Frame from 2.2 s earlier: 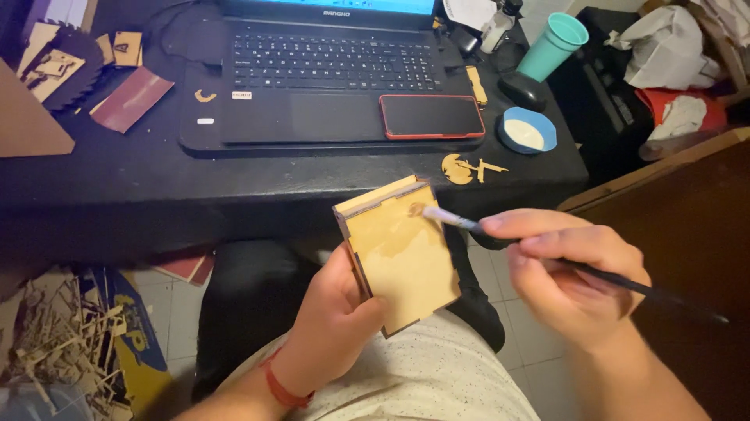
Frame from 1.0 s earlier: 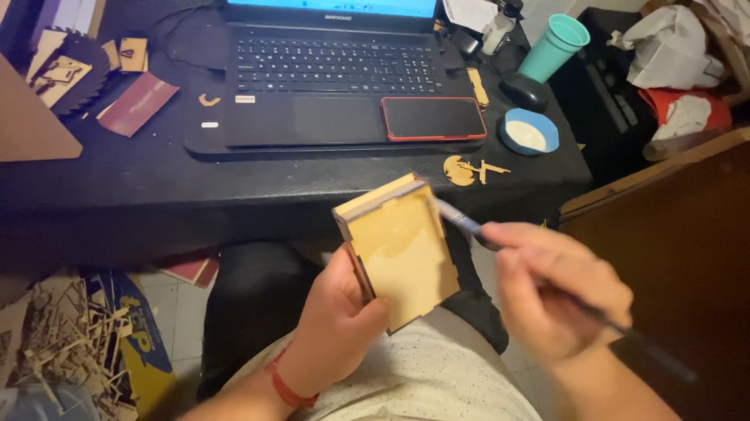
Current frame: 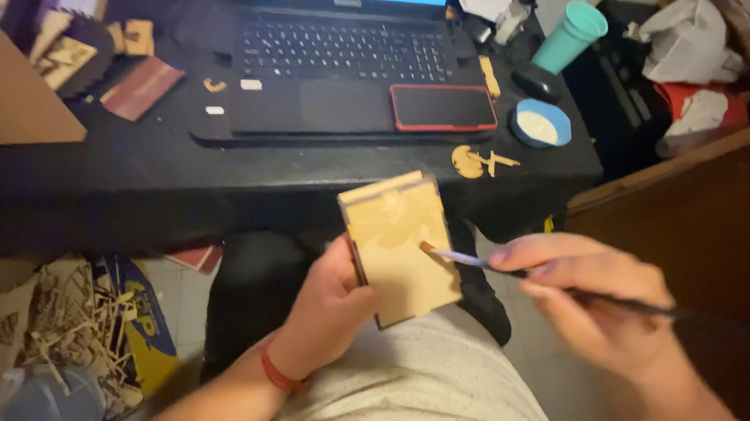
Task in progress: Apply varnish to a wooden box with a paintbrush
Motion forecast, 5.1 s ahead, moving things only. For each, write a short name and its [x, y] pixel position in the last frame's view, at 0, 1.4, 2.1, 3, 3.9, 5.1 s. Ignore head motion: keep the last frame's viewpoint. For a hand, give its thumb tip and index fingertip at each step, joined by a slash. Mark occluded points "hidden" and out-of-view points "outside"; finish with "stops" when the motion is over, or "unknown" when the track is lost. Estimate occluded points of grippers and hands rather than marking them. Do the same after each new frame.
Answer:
small wooden box: [401, 249] [393, 254] [391, 252] [400, 255] [406, 261] [387, 226]
black-handled paintbrush: [580, 292] [585, 271] [552, 333] [513, 297] [507, 295] [528, 290]
left hand: [382, 291]/[399, 236] [364, 297]/[394, 239] [367, 298]/[390, 238] [374, 297]/[401, 241] [383, 312]/[406, 237] [389, 285]/[387, 225]
right hand: [530, 289]/[532, 285] [553, 280]/[553, 256] [504, 339]/[500, 318] [482, 308]/[475, 285] [460, 306]/[456, 295] [480, 269]/[492, 265]

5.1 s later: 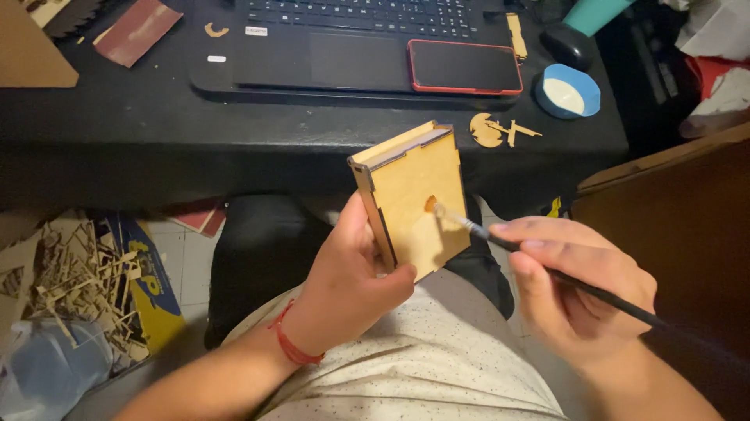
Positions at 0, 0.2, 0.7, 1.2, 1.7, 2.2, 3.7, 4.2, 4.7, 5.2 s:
small wooden box: [412, 201] [418, 196] [410, 190] [412, 182] [412, 184] [416, 181] [436, 201] [436, 184] [433, 203] [435, 196]
black-handled paintbrush: [574, 282] [580, 260] [573, 270] [554, 330] [595, 245] [546, 340] [563, 249] [574, 322] [582, 289] [515, 341]
left hand: [412, 266]/[412, 200] [418, 265]/[414, 191] [413, 259]/[411, 187] [425, 249]/[408, 189] [435, 252]/[403, 184] [424, 249]/[408, 196] [442, 260]/[423, 176] [450, 254]/[420, 174] [447, 264]/[423, 191] [445, 262]/[414, 175]
right hand: [518, 255]/[533, 251] [522, 244]/[539, 243] [541, 238]/[547, 242] [499, 280]/[482, 263] [569, 214]/[571, 225] [485, 309]/[505, 293] [503, 209]/[480, 232] [513, 260]/[531, 258] [524, 251]/[528, 251] [484, 293]/[493, 283]

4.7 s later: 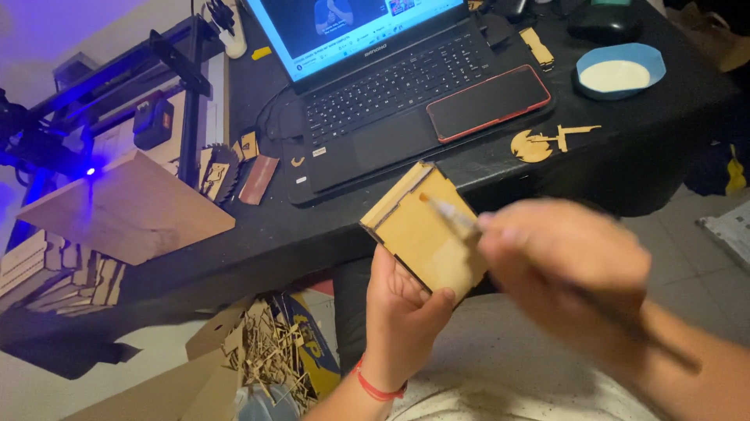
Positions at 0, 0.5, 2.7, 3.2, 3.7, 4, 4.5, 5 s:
small wooden box: [428, 230] [431, 223] hidden [416, 257] [415, 261] [435, 240] [428, 210] [410, 216]
black-handled paintbrush: [557, 278] [511, 342] [744, 28] [699, 37] [732, 43] [742, 48] [561, 198] [607, 207]
right hand: [483, 255]/[493, 254] [471, 301]/[476, 290] [739, 7]/[719, 27] [684, 26]/[680, 39] [733, 22]/[716, 37] outside/[725, 46] [544, 185]/[553, 196] [571, 213]/[582, 199]

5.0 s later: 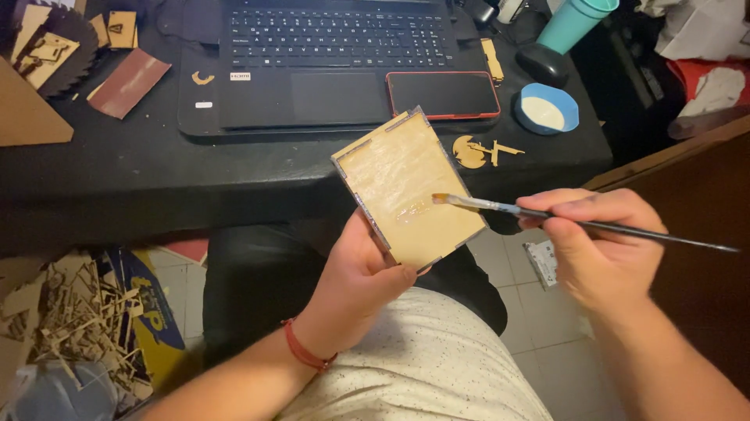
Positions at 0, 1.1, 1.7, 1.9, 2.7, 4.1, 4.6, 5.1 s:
small wooden box: [409, 189] [391, 186] [394, 186] [394, 187] [389, 189] [387, 198] [365, 197] [365, 198]
black-handled paintbrush: [584, 223] [582, 181] [616, 211] [576, 231] [619, 244] [605, 294] [566, 282] [563, 320]
left hand: [424, 265]/[408, 194] [413, 259]/[395, 190] [416, 262]/[390, 192] [412, 263]/[391, 192] [406, 269]/[386, 194] [407, 270]/[387, 200] [390, 260]/[369, 192] [400, 263]/[389, 202]
right hand: [553, 222]/[561, 212] [529, 167]/[537, 173] [565, 195]/[577, 199] [526, 212]/[532, 216] [582, 239]/[590, 233] [594, 308]/[603, 289] [535, 282]/[540, 266] [499, 285]/[486, 269]

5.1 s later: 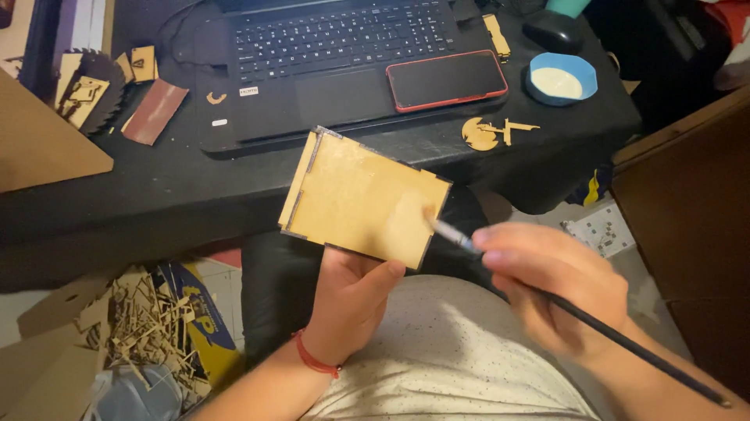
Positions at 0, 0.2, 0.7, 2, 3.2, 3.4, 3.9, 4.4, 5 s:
black-handled paintbrush: [571, 309] [547, 282] [569, 309] [574, 280] [535, 294] [493, 257] [504, 291] [485, 297] [505, 292]
left hand: [403, 261]/[390, 201] [401, 258]/[388, 199] [405, 253]/[399, 206] [409, 259]/[393, 202] [386, 262]/[383, 255] [392, 262]/[404, 264] [393, 263]/[404, 248] [377, 257]/[384, 219] [385, 268]/[388, 262]
right hand: [501, 277]/[487, 261] [508, 271]/[492, 264] [497, 288]/[483, 276] [504, 263]/[513, 254] [492, 292]/[494, 288] [462, 265]/[474, 253] [452, 289]/[451, 281] [430, 293]/[426, 284] [455, 293]/[441, 284]

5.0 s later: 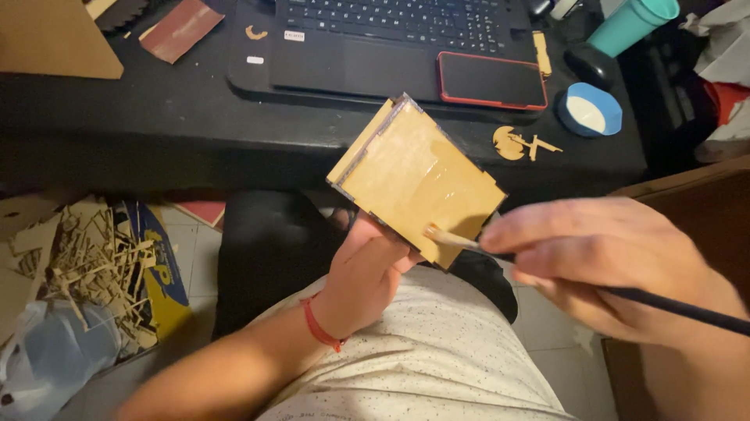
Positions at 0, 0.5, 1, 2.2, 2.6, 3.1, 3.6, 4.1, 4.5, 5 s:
small wooden box: [416, 180] [417, 183] [418, 190] [421, 191] [420, 194] [421, 198] [422, 197] [426, 192] [424, 194] [423, 186]
black-handled paintbrush: [592, 283] [598, 287] [606, 250] [659, 264] [674, 262] [668, 256] [627, 269] [627, 270] [600, 291] [565, 311]
left hand: [418, 245]/[427, 240] [410, 248]/[433, 248] [410, 253]/[411, 267] [412, 254]/[404, 271] [411, 253]/[405, 268] [407, 257]/[410, 268] [408, 265]/[410, 254] [412, 261]/[399, 256] [421, 251]/[447, 236] [425, 245]/[441, 182]
right hand: [531, 276]/[517, 265] [536, 279]/[520, 270] [525, 252]/[520, 242] [617, 270]/[598, 257] [603, 254]/[588, 245] [592, 255]/[602, 243] [580, 255]/[595, 240] [564, 251]/[576, 238] [537, 264]/[550, 253] [503, 293]/[512, 277]

